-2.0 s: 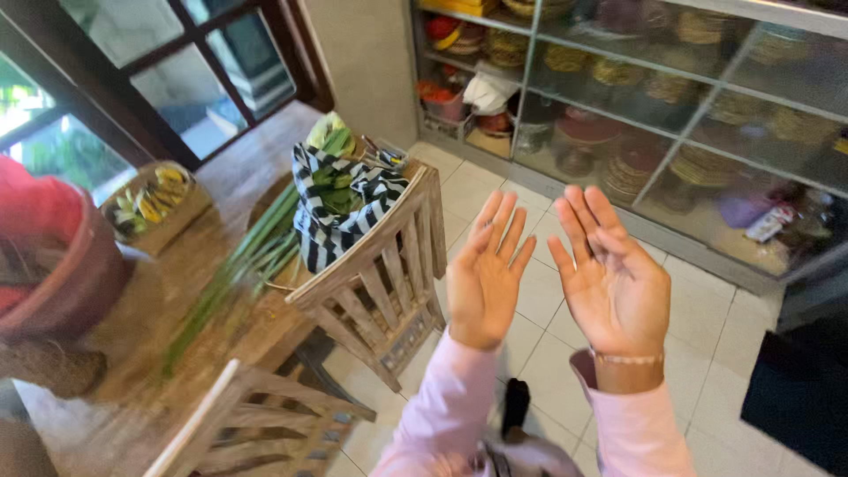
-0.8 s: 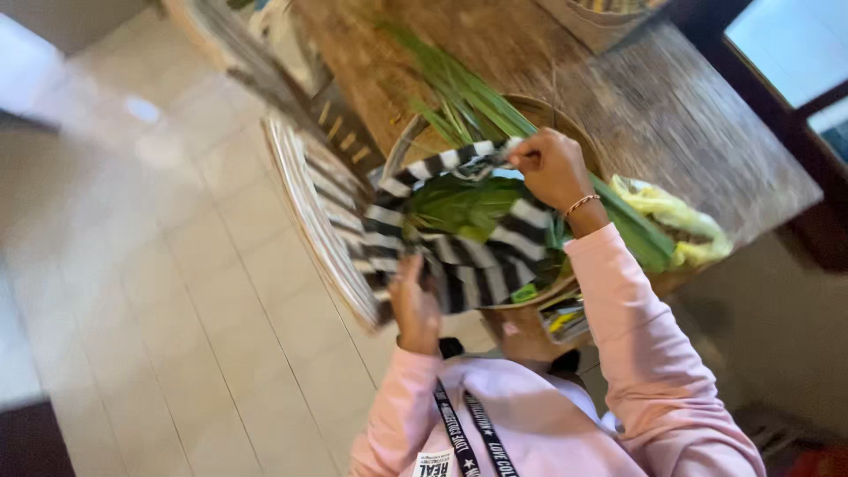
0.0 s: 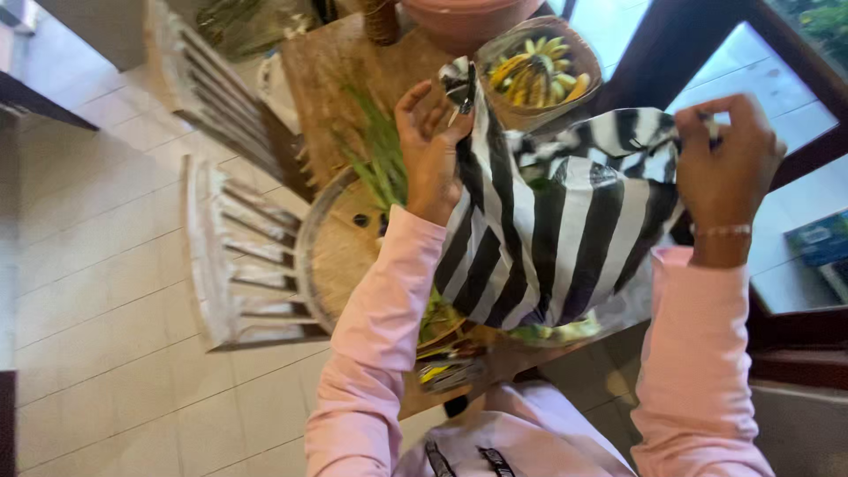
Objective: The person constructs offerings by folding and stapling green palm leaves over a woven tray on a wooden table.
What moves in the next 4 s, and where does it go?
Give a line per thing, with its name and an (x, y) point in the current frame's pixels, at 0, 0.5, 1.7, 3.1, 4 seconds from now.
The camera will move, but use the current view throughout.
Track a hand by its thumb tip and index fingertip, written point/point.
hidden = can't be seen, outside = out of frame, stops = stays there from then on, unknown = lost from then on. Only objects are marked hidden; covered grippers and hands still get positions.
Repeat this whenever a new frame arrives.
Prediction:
black and white striped plastic bag: (556, 219) (591, 199) (644, 177) stops
bunch of long green palm leaves: (387, 172) (387, 172) (462, 179) (408, 237) (408, 237)
left hand: (470, 112)/(426, 82) (516, 173)/(531, 152) (509, 253)/(500, 244) (432, 295)/(427, 289) (494, 289)/(489, 288)
right hand: (683, 122)/(696, 123) (601, 256)/(607, 243) (499, 294)/(506, 254) (475, 349)/(477, 343) (504, 312)/(524, 295)

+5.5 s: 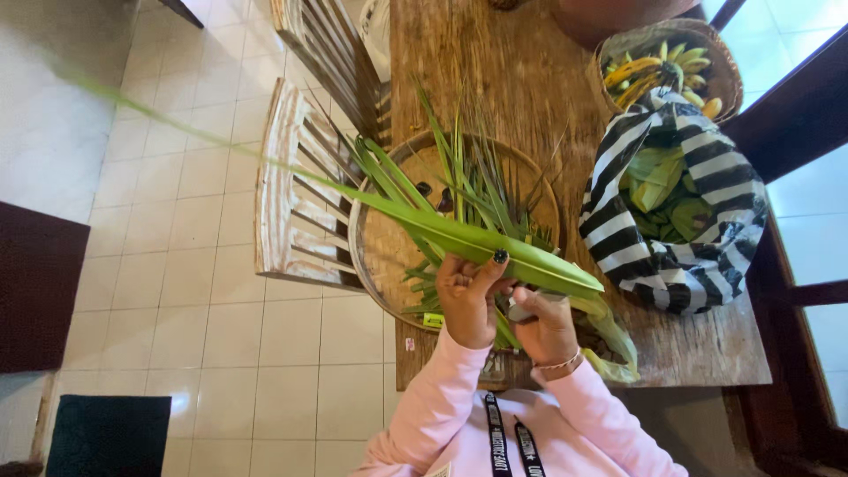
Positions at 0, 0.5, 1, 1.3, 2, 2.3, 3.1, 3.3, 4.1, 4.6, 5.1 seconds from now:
grey metal stapler: (521, 309) (542, 282) (564, 252) (581, 268) (554, 298) (560, 298) (578, 263) (569, 267) (548, 287) (557, 282) (582, 272)
green palm leaf: (457, 238) (458, 256) (514, 245) (515, 243) (530, 253) (516, 251) (467, 259) (457, 245) (485, 245) (492, 259) (495, 244)
left hand: (499, 259)/(485, 242) (510, 263)/(498, 251) (516, 285)/(523, 273) (520, 287)/(517, 284) (515, 298)/(520, 285) (508, 284)/(497, 242) (519, 284)/(499, 251) (485, 266)/(487, 256) (494, 297)/(488, 270) (489, 320)/(496, 284) (532, 283)/(516, 239)
right hand: (520, 294)/(527, 260) (544, 266)/(572, 271) (534, 299)/(542, 274) (540, 289)/(562, 246) (540, 313)/(541, 284) (554, 311)/(539, 276) (553, 233)/(561, 225) (548, 249)/(549, 237) (550, 286)/(530, 261) (558, 301)/(550, 298) (552, 249)/(572, 242)

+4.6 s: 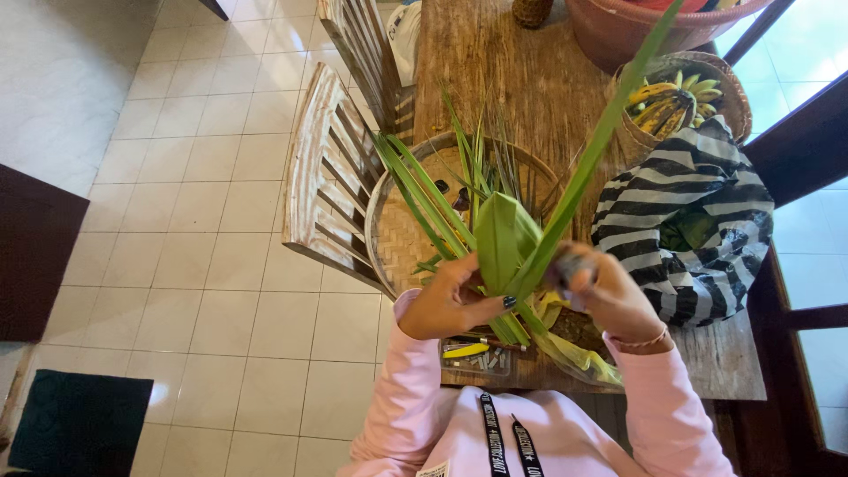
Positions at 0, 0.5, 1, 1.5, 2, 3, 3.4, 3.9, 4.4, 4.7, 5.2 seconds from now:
grey metal stapler: (570, 270) (593, 264) (605, 270) (594, 279) (558, 299) (610, 328) (600, 326) (590, 324) (591, 299) (589, 297) (563, 293)
green palm leaf: (510, 245) (517, 233) (536, 230) (542, 241) (549, 253) (565, 279) (554, 284) (542, 282) (554, 279) (540, 274) (532, 265)
left hand: (503, 303)/(511, 270) (546, 271)/(533, 230) (524, 256)/(518, 234) (540, 271)/(536, 245) (539, 277)/(538, 254) (540, 286)/(528, 259) (533, 291)/(529, 278) (521, 288)/(517, 276) (533, 291)/(530, 282) (524, 284)/(522, 274) (517, 275)/(512, 263)
right hand: (571, 287)/(562, 285) (567, 241)/(585, 237) (578, 251)/(579, 243) (541, 278)/(562, 263) (551, 302)/(541, 276) (580, 331)/(589, 333) (562, 328)/(581, 332) (575, 321)/(586, 321) (562, 285)/(576, 292) (553, 281)/(575, 285) (575, 283)/(560, 276)

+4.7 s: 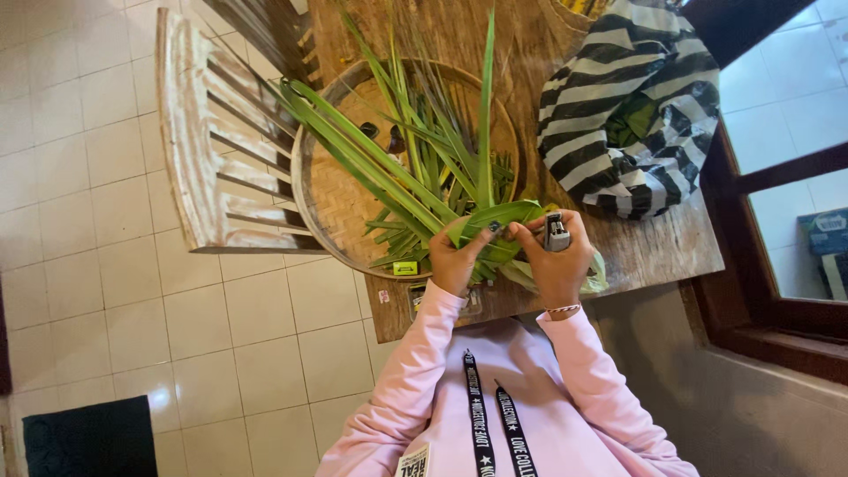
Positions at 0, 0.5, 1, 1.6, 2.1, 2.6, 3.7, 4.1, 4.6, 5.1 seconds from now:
grey metal stapler: (555, 233) (528, 234) (528, 227) (478, 236) (508, 231) (526, 231) (499, 268) (507, 278) (508, 265) (510, 254)
green palm leaf: (497, 228) (488, 218) (496, 187) (491, 182) (491, 182) (491, 182) (491, 182) (491, 182) hidden hidden
green palm leaf: hidden hidden hidden hidden (409, 127) (372, 93) (404, 201) (362, 231) (460, 182) (479, 193)
left hand: (488, 231)/(484, 219) (478, 223)/(471, 211) (490, 196)/(470, 171) (459, 232)/(443, 223) (465, 223)/(458, 204) (469, 225)/(459, 199) (457, 228)/(449, 213) (457, 233)/(455, 220) (454, 241)/(445, 241) (456, 252)/(452, 242)
right hand: (516, 225)/(539, 223) (538, 222)/(523, 215) (528, 212)/(508, 217) (476, 239)/(477, 225) (476, 254)/(486, 240) (487, 252)/(504, 232) (507, 252)/(521, 215) (492, 253)/(505, 246) (478, 262)/(479, 232) (482, 275)/(486, 233)

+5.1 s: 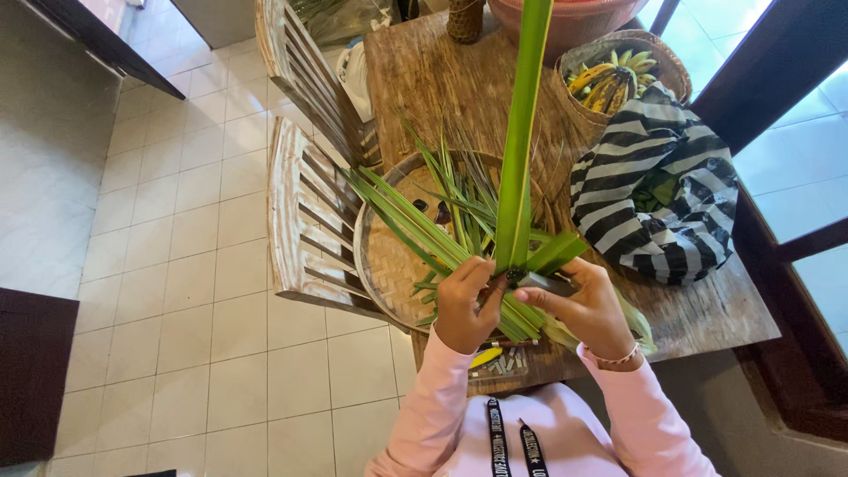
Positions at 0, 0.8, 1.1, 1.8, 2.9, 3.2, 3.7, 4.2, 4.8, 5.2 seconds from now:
grey metal stapler: (546, 285) (583, 241) (568, 257) (574, 257) (591, 264) (576, 269) (592, 264) (587, 272) (559, 304) (588, 309)
green palm leaf: (519, 232) (489, 251) (474, 237) (504, 235) (509, 243) (494, 233) (512, 240) (515, 242) (535, 245) (560, 254)
left hand: (500, 280)/(498, 270) (526, 283)/(511, 243) (505, 251)/(505, 247) (519, 288)/(510, 259) (523, 312)/(513, 245) (511, 252)/(497, 222) (518, 271)/(509, 242) (520, 269)/(512, 246) (539, 270)/(533, 250) (510, 260)/(567, 251)
right hand: (523, 300)/(524, 268) (553, 221)/(563, 209) (557, 230)/(556, 228) (544, 267)/(539, 256) (566, 240)/(581, 225) (566, 246)/(563, 236) (550, 273)/(550, 259) (552, 278)/(564, 266) (552, 301)/(543, 283) (583, 292)/(559, 286)

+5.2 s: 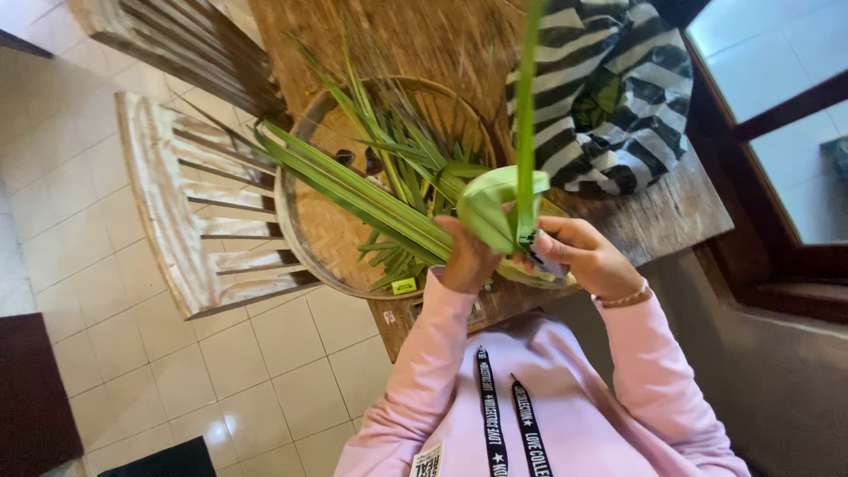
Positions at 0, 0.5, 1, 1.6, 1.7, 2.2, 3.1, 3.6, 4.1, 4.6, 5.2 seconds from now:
grey metal stapler: (546, 257) (553, 228) (560, 202) (525, 201) (509, 220) (504, 192) (473, 227) (493, 230) (512, 220) (518, 254) hidden
green palm leaf: (504, 208) (500, 211) (483, 202) (455, 197) (465, 192) (449, 164) (407, 196) stops
green palm leaf: hidden hidden hidden hidden hidden hidden (327, 164) (330, 135) (393, 209) (356, 243) (426, 211)
left hand: (449, 224)/(515, 195) (471, 225)/(459, 206) (463, 212)/(457, 207) (463, 207)/(441, 209) (473, 210)/(452, 212) (456, 182)/(417, 171) (427, 231)/(415, 208) (443, 241)/(422, 207) (435, 252)/(420, 230) (421, 236)/(405, 231) (434, 262)/(436, 247)
right hand: (538, 241)/(513, 233) (516, 247)/(523, 227) (514, 211)/(533, 205) (518, 199)/(521, 185) (502, 216)/(497, 196) (482, 204)/(491, 209) (446, 253)/(453, 232) (460, 264)/(470, 233) (481, 244)/(476, 223) (459, 239)/(487, 232) (451, 273)/(448, 244)

